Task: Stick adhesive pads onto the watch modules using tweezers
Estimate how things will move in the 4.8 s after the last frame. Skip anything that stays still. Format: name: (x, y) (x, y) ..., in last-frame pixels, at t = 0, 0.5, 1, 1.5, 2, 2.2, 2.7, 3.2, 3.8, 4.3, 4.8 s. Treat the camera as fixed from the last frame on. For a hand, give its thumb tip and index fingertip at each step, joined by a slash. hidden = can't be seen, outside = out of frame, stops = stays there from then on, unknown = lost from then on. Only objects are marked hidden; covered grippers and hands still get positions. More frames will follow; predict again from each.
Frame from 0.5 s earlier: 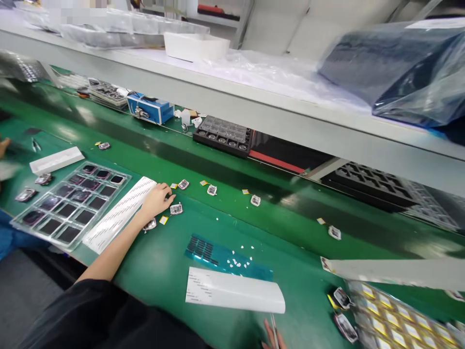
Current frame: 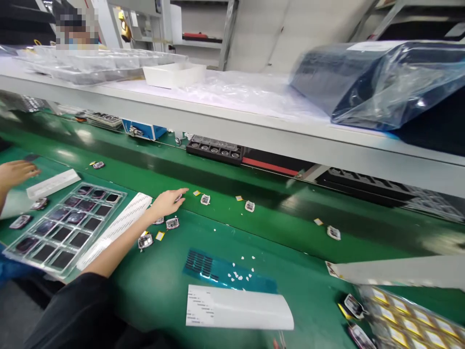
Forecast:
metal tweezers: hidden hidden hidden (239, 245) (234, 247) (235, 253) (243, 243) (248, 250) (241, 231) (238, 247) (231, 250)
white watch module with yellow battery: (206, 200) (201, 203) (233, 233) (216, 216) (209, 214) (209, 217) (213, 221) (213, 225) (212, 222) (213, 220) (211, 217)
left hand: (183, 198)/(186, 193) (207, 198)/(206, 194) (245, 237)/(242, 213) (219, 220)/(230, 209) (214, 212)/(223, 208) (216, 215)/(223, 214) (216, 216)/(226, 217) (224, 223)/(227, 225) (221, 219)/(226, 219) (221, 220)/(222, 216) (217, 217)/(219, 213)

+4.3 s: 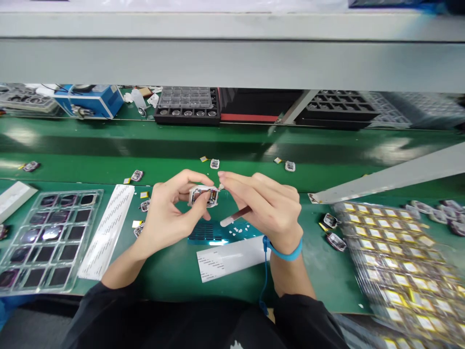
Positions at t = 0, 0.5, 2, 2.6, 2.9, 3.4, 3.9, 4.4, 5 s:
metal tweezers: (237, 215) (230, 221) (314, 286) (237, 259) (238, 257) (236, 260) (244, 258) (252, 280) (251, 283)
white watch module with yellow battery: (203, 196) (200, 193) (215, 266) (200, 269) (202, 269) (205, 267) (201, 265) (214, 284) (215, 286)
left hand: (212, 193)/(212, 188) (206, 191)/(208, 186) (218, 262)/(227, 263) (201, 266)/(207, 265) (203, 268)/(211, 266) (205, 264)/(212, 262) (204, 264)/(209, 261) (221, 292)/(219, 268) (222, 297)/(218, 271)
right hand: (230, 189)/(214, 180) (233, 193)/(214, 183) (309, 263)/(251, 252) (235, 256)/(229, 257) (231, 253)/(223, 256) (229, 258)/(221, 265) (238, 253)/(236, 273) (242, 272)/(227, 279) (237, 275)/(223, 281)

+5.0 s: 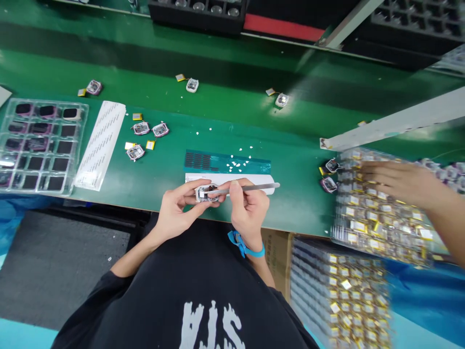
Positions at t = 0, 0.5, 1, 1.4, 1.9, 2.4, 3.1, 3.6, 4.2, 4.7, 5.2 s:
metal tweezers: (244, 189) (240, 188) (258, 181) (236, 172) (238, 171) (240, 164) (218, 192) (208, 195) (205, 197) (205, 194) (210, 189)
white watch module with yellow battery: (207, 194) (204, 193) (199, 178) (209, 179) (211, 183) (211, 182) (184, 161) stops
left hand: (212, 202)/(212, 183) (206, 199)/(209, 183) (196, 178)/(199, 171) (206, 177)/(212, 178) (209, 181)/(213, 182) (209, 181)/(215, 181) (189, 158)/(187, 165) (188, 163)/(183, 167) (192, 168)/(190, 168) (192, 167)/(189, 168) (192, 163)/(189, 168)
right hand: (231, 182)/(216, 189) (225, 183)/(211, 189) (244, 174)/(226, 174) (229, 167)/(220, 170) (229, 164)/(222, 173) (233, 161)/(224, 157) (210, 184)/(195, 174) (205, 188)/(186, 180) (201, 188)/(191, 183) (201, 188)/(189, 183) (203, 184)/(190, 173)

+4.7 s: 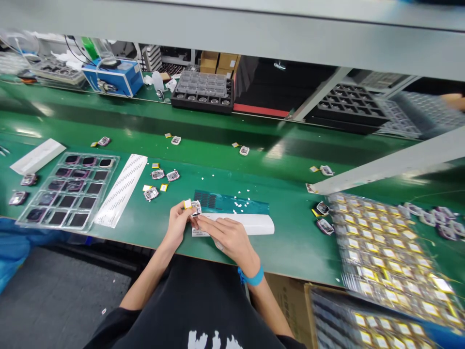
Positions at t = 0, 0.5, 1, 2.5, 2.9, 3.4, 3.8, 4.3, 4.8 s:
metal tweezers: (211, 234) (216, 228) (227, 222) (267, 234) (227, 228) (233, 248) (235, 239) (229, 235) (224, 240)
white watch module with yellow battery: (195, 207) (194, 205) (194, 205) (155, 151) stops
white watch module with yellow battery: (176, 141) (176, 141) (176, 141) (188, 171) (208, 213) (208, 216) (206, 219) (203, 225) (193, 223)
left hand: (199, 208)/(196, 209) (199, 204)/(196, 208) (202, 206)/(196, 212) (192, 165)/(192, 168) (214, 222)/(218, 214) (212, 227)/(219, 220) (209, 228)/(215, 227) (210, 234)/(213, 238) (204, 232)/(208, 237)
right hand: (207, 227)/(197, 223) (209, 223)/(198, 213) (219, 219)/(210, 210) (262, 228)/(243, 229) (215, 219)/(214, 213) (218, 226)/(213, 221) (216, 229)/(211, 225) (211, 230)/(210, 229) (212, 231)/(204, 228)

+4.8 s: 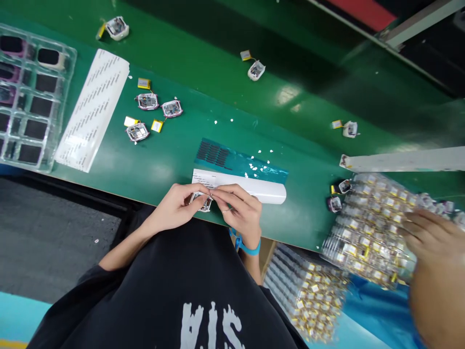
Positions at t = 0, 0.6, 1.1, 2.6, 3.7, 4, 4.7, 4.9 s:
metal tweezers: (231, 209) (221, 201) (229, 209) (235, 193) (235, 191) (234, 189) (246, 186) (244, 189)
white watch module with yellow battery: (201, 201) (205, 199) (213, 205) (216, 203) (217, 198) (219, 198) (211, 185) (211, 185)
left hand: (207, 197)/(210, 201) (205, 199)/(203, 190) (207, 205)/(211, 199) (213, 202)/(211, 196) (216, 189)/(220, 190) (214, 196)/(222, 188) (206, 186)/(212, 185) (207, 186)/(212, 185)
right hand: (216, 195)/(208, 192) (219, 195)/(205, 187) (225, 202)/(215, 195) (221, 193)/(215, 202) (222, 191)/(217, 202) (220, 190)/(214, 199) (252, 180)/(232, 197) (241, 183)/(228, 189)

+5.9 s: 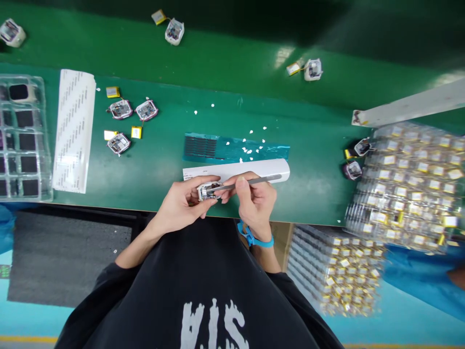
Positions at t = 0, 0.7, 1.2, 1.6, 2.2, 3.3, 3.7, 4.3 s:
metal tweezers: (246, 182) (246, 186) (247, 162) (254, 150) (226, 195) (224, 212) (236, 203) (266, 196)
white watch module with yellow battery: (209, 191) (213, 199) (215, 170) (216, 170) (185, 156) (185, 164) (189, 166) (122, 63)
left hand: (219, 200)/(221, 181) (211, 201)/(225, 194) (210, 171)/(219, 166) (214, 175)/(222, 171) (187, 155)/(183, 158) (194, 164)/(183, 165) (197, 164)/(185, 166) (132, 76)/(122, 64)
right hand: (238, 177)/(224, 185) (244, 181)/(229, 189) (242, 159)/(231, 159) (249, 155)/(236, 149) (214, 186)/(203, 180) (210, 198)/(200, 191) (218, 193)/(210, 185) (249, 186)/(241, 180)

